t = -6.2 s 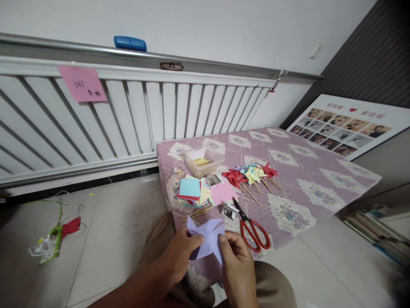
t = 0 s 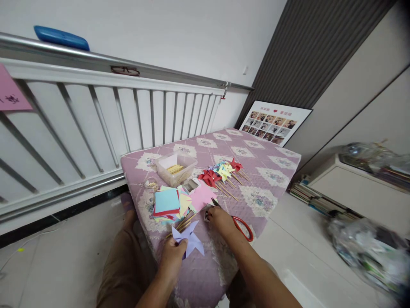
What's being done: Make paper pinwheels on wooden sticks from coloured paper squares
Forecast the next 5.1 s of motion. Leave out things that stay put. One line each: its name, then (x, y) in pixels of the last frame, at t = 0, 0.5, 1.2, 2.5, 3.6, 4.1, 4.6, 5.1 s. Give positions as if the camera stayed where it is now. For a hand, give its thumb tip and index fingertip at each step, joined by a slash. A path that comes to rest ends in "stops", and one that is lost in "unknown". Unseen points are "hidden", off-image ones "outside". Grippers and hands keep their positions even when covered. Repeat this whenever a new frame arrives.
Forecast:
lavender paper pinwheel: (188, 238) (188, 239) (182, 244) (185, 249) stops
small metal thumbtack: hidden hidden (204, 246) (212, 248) (188, 255) stops
left hand: (188, 238)/(188, 235) (188, 238)/(187, 237) (183, 245)/(179, 242) (185, 249)/(185, 244) (187, 252)/(189, 245) stops
right hand: (205, 214)/(208, 217) (212, 217)/(208, 220) (211, 249)/(207, 251) (208, 246)/(206, 249) (189, 254)/(188, 258) (190, 254)/(191, 258) (190, 255)/(192, 263) (190, 254)/(193, 259)

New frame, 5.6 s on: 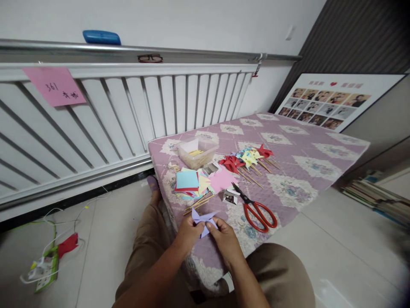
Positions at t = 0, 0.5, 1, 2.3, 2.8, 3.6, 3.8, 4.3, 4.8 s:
lavender paper pinwheel: (204, 222) (205, 223) (207, 224) (207, 222) (207, 222) (172, 227) (170, 228) (169, 231) (177, 242)
wooden stick: hidden hidden hidden hidden hidden (192, 211) (191, 214) (191, 219) (190, 248)
left hand: (204, 222)/(206, 220) (206, 223)/(207, 222) (206, 224)/(208, 223) (206, 224)/(209, 222) (208, 224)/(209, 223) (173, 230)/(170, 231) (171, 230)/(168, 231) (169, 232)/(168, 232) (178, 243)/(185, 238)
right hand: (206, 222)/(205, 221) (209, 223)/(210, 230) (210, 224)/(212, 231) (210, 222)/(208, 225) (208, 221)/(209, 228) (198, 210)/(197, 204) (195, 212)/(196, 208) (198, 220)/(195, 223) (190, 245)/(192, 260)

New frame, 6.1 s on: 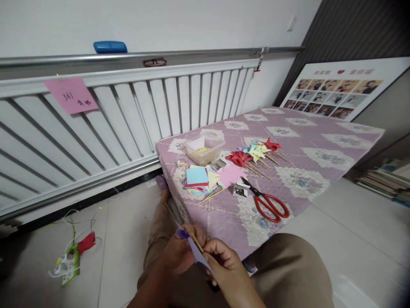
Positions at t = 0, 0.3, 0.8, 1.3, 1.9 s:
lavender paper pinwheel: (194, 247) (193, 246) (193, 246) (195, 242) (208, 226)
wooden stick: (201, 250) (200, 249) (201, 250) (210, 256) (220, 264)
left hand: (190, 240)/(189, 244) (189, 238)/(188, 243) (191, 239)/(189, 241) (193, 238)/(192, 239) (209, 226)/(207, 227)
right hand: (198, 248)/(205, 259) (197, 249)/(203, 259) (199, 249)/(205, 261) (199, 248)/(207, 260) (211, 237)/(212, 247)

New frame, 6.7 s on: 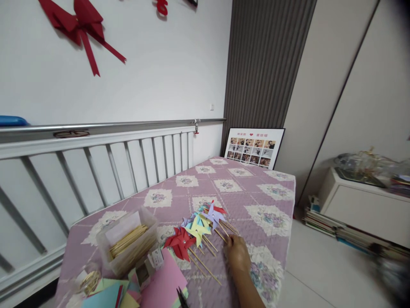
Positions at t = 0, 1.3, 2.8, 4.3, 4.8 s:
lavender paper pinwheel: (215, 215) (206, 215) stops
wooden stick: (225, 231) (216, 231) stops
light blue paper square: (102, 298) (102, 298) (111, 300) stops
right hand: (229, 236)/(227, 238) (235, 258)/(234, 263) outside outside outside

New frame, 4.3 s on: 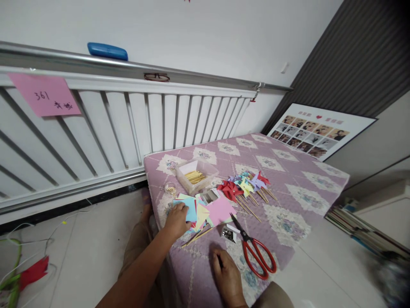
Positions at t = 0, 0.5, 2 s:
light blue paper square: (186, 209) (186, 208) (201, 234)

